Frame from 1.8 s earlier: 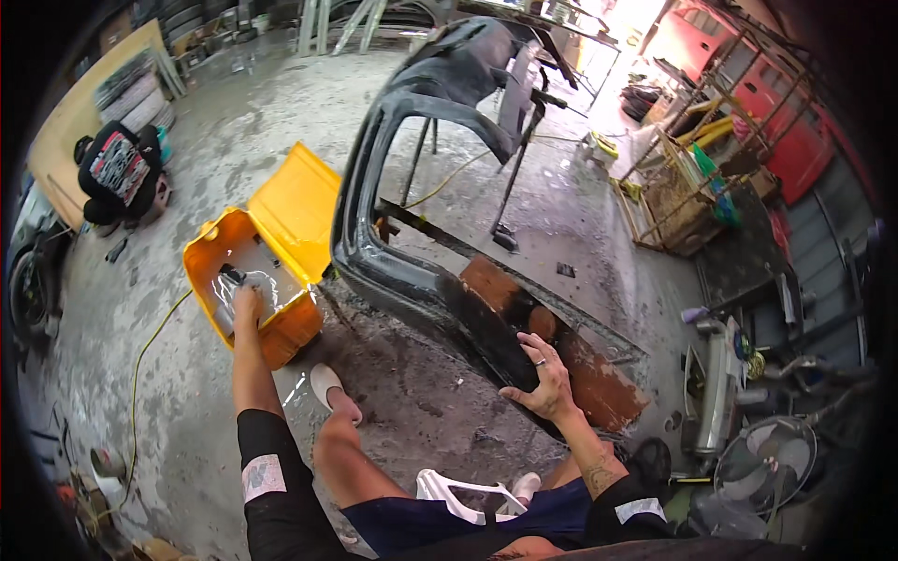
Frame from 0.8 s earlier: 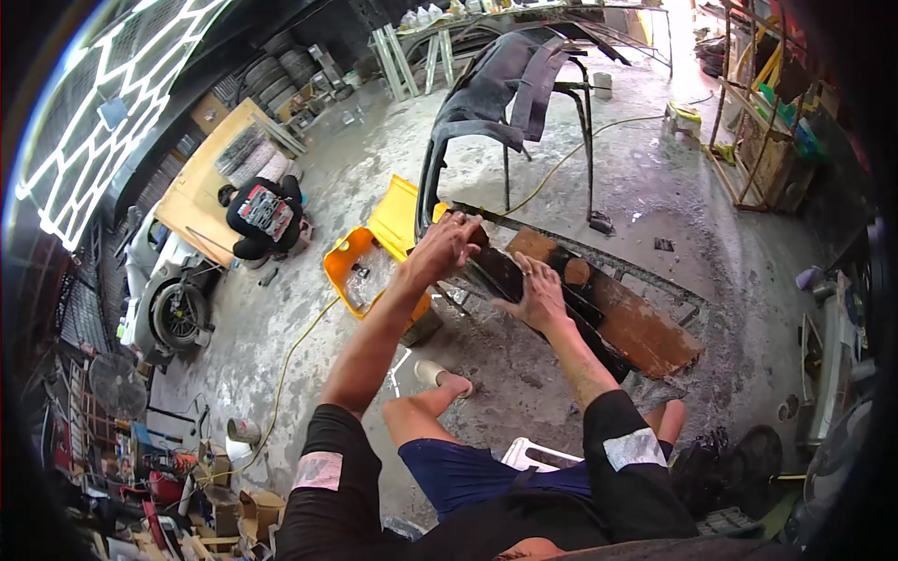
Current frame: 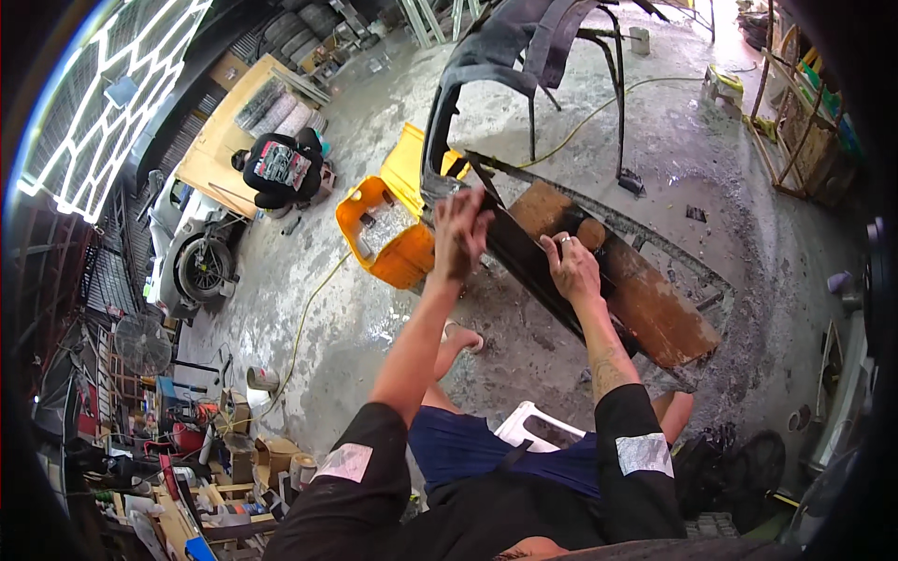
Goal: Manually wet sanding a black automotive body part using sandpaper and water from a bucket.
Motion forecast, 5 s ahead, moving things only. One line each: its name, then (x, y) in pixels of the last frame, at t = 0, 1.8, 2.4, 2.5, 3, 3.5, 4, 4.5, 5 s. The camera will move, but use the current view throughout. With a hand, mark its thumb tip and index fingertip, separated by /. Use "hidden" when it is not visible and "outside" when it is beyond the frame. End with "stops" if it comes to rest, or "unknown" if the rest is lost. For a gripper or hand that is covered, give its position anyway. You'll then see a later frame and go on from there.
dark sanding block with sandpaper: (477, 208) (455, 195) (505, 250) (481, 182) (457, 172) (455, 219) (476, 232) (469, 294) (463, 255)
black car bumper: (442, 185) (411, 194) (448, 195) (438, 189) (430, 186) (433, 190) (448, 195) (444, 192) (437, 190)
left hand: (488, 227)/(485, 193) (468, 216)/(467, 193) (513, 255)/(518, 221) (499, 219)/(501, 184) (471, 177)/(455, 153) (484, 222)/(467, 192) (493, 234)/(481, 202) (467, 279)/(454, 266) (470, 264)/(451, 241)
right hand: (544, 241)/(556, 243) (542, 232)/(550, 244) (566, 240)/(574, 253) (564, 239)/(573, 253) (562, 239)/(571, 252) (562, 237)/(571, 253) (567, 238)/(576, 252) (568, 233)/(576, 237) (498, 259)/(529, 217)

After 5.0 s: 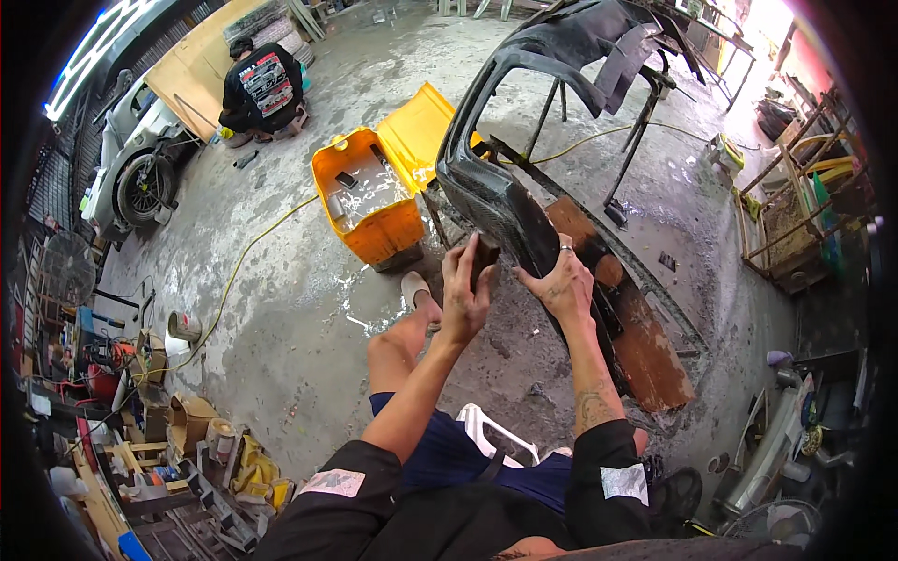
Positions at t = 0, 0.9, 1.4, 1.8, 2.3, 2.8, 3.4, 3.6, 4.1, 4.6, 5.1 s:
dark sanding block with sandpaper: (483, 258) (504, 208) (497, 243) (507, 233) (500, 221) (505, 208) (442, 283) (431, 309) (508, 189) (516, 256) (519, 177)
left hand: (488, 270)/(475, 239) (514, 217)/(505, 182) (503, 249)/(490, 216) (519, 236)/(516, 201) (516, 231)/(512, 197) (515, 219)/(509, 185) (488, 268)/(503, 207) (486, 286)/(513, 235) (519, 218)/(519, 179) (526, 261)/(533, 223) (528, 201)/(529, 163)

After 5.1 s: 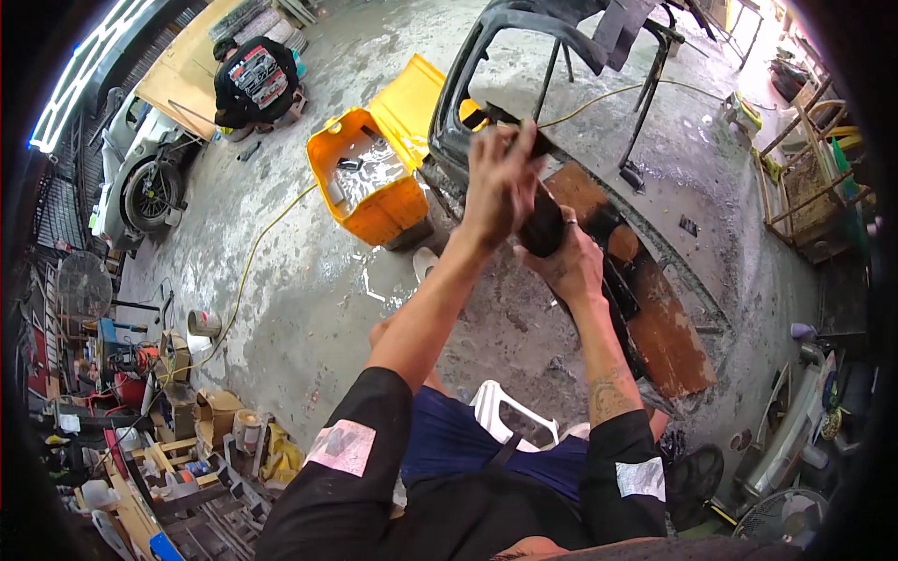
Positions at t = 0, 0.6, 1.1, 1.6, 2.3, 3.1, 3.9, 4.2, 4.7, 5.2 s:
dark sanding block with sandpaper: (522, 146) (496, 234) (525, 142) (522, 227) (515, 210) (398, 123) (373, 169) (443, 127) (440, 179) (518, 226)
left hand: (535, 172)/(531, 130) (509, 246)/(489, 205) (539, 175)/(535, 132) (538, 230)/(541, 190) (536, 211)/(532, 173) (406, 118)/(392, 110) (383, 173)/(383, 172) (441, 139)/(455, 126) (459, 179)/(446, 156) (531, 232)/(531, 198)
right hand: (526, 255)/(558, 214) (525, 251)/(565, 214) (529, 252)/(563, 213) (529, 254)/(560, 210) (529, 255)/(563, 214) (532, 252)/(573, 213) (530, 261)/(572, 222) (526, 250)/(571, 217) (559, 212)/(570, 220) (563, 212)/(571, 227)

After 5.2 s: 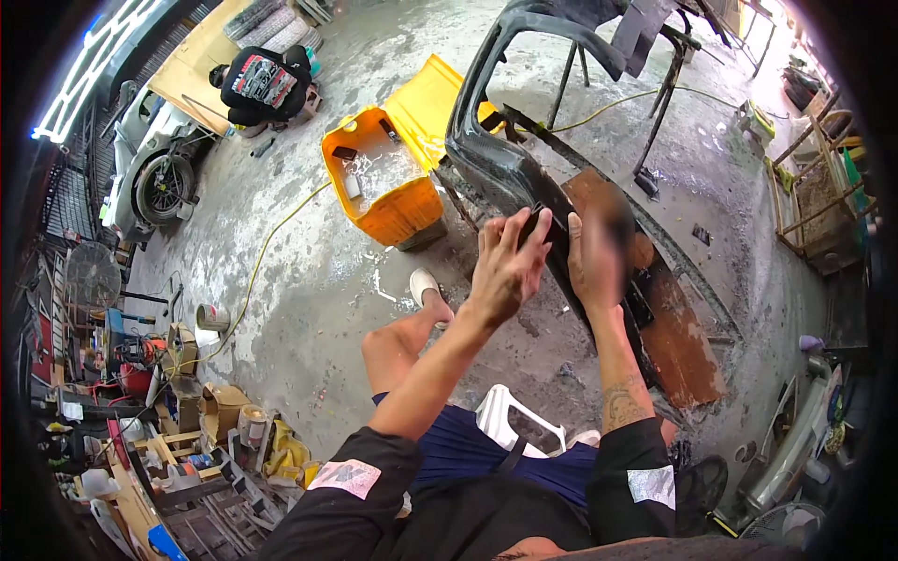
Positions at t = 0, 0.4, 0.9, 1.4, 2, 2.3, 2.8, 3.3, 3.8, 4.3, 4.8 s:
dark sanding block with sandpaper: (529, 229) (518, 185) (484, 298) (506, 303) (506, 297) (506, 297) (504, 296) (504, 293) (510, 212) (497, 169) (527, 165)
left hand: (542, 234)/(543, 200) (532, 197)/(524, 161) (483, 272)/(476, 260) (512, 294)/(504, 281) (512, 290)/(503, 276) (512, 290)/(503, 276) (511, 289)/(501, 275) (508, 286)/(499, 273) (526, 224)/(515, 180) (520, 194)/(513, 152) (539, 197)/(537, 156)
right hand: (574, 215)/(581, 230) (577, 215)/(581, 228) (581, 215)/(588, 236) (532, 174)/(565, 170) (544, 178)/(562, 159) (543, 184)/(560, 157) (540, 185)/(561, 160) (541, 195)/(561, 175) (527, 237)/(565, 184) stops

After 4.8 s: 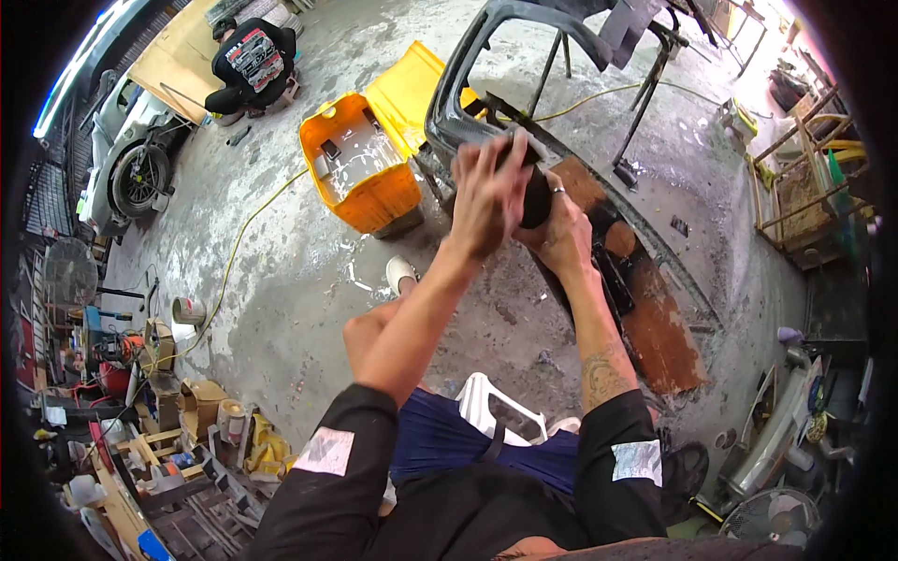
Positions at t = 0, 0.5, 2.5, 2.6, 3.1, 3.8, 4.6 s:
dark sanding block with sandpaper: (511, 154) (465, 143) (516, 145) (510, 144) (512, 174) (509, 129) (460, 107)
black car bumper: (453, 132) (450, 116) (449, 126) (446, 127) (452, 131) (442, 128) (445, 115)
left hand: (522, 187)/(521, 146) (489, 145)/(460, 115) (522, 172)/(521, 130) (522, 175)/(523, 135) (529, 187)/(533, 150) (526, 157)/(523, 117) (477, 109)/(456, 87)

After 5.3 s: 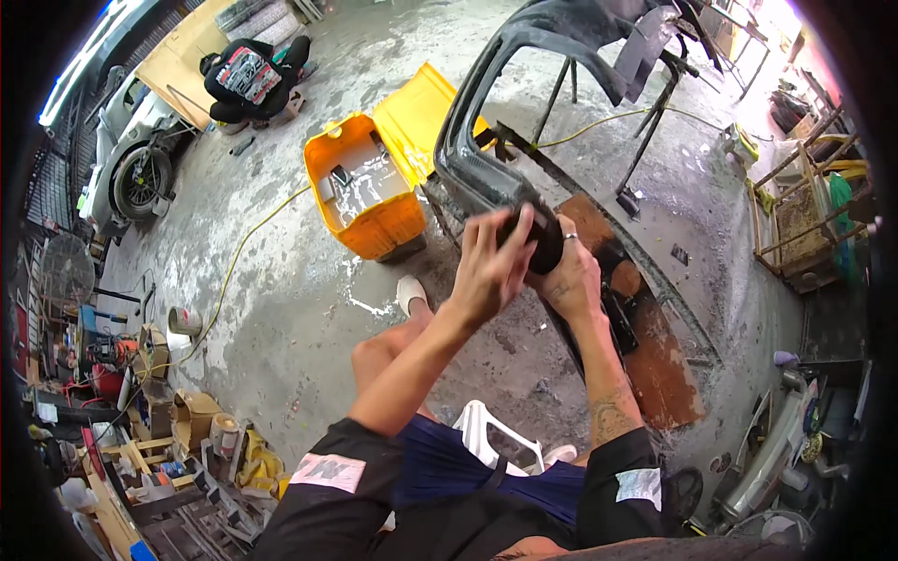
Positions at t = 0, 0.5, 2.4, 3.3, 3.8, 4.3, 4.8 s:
dark sanding block with sandpaper: (516, 229) (457, 208) (526, 272) (533, 289) (565, 321) (551, 270) (542, 272)
black car bumper: (466, 167) (458, 161) (465, 166) (465, 173) (492, 182) (484, 180) (490, 187)
left hand: (525, 231)/(525, 192) (471, 210)/(453, 183) (536, 276)/(545, 244) (536, 295)/(556, 269) (564, 336)/(590, 308) (563, 280)/(574, 248) (557, 284)/(565, 251)
right hand: (517, 267)/(552, 217) (519, 267)/(556, 217) (544, 314)/(577, 262) (556, 362)/(609, 313) (565, 364)/(602, 323) (561, 368)/(609, 331) (573, 358)/(606, 328)

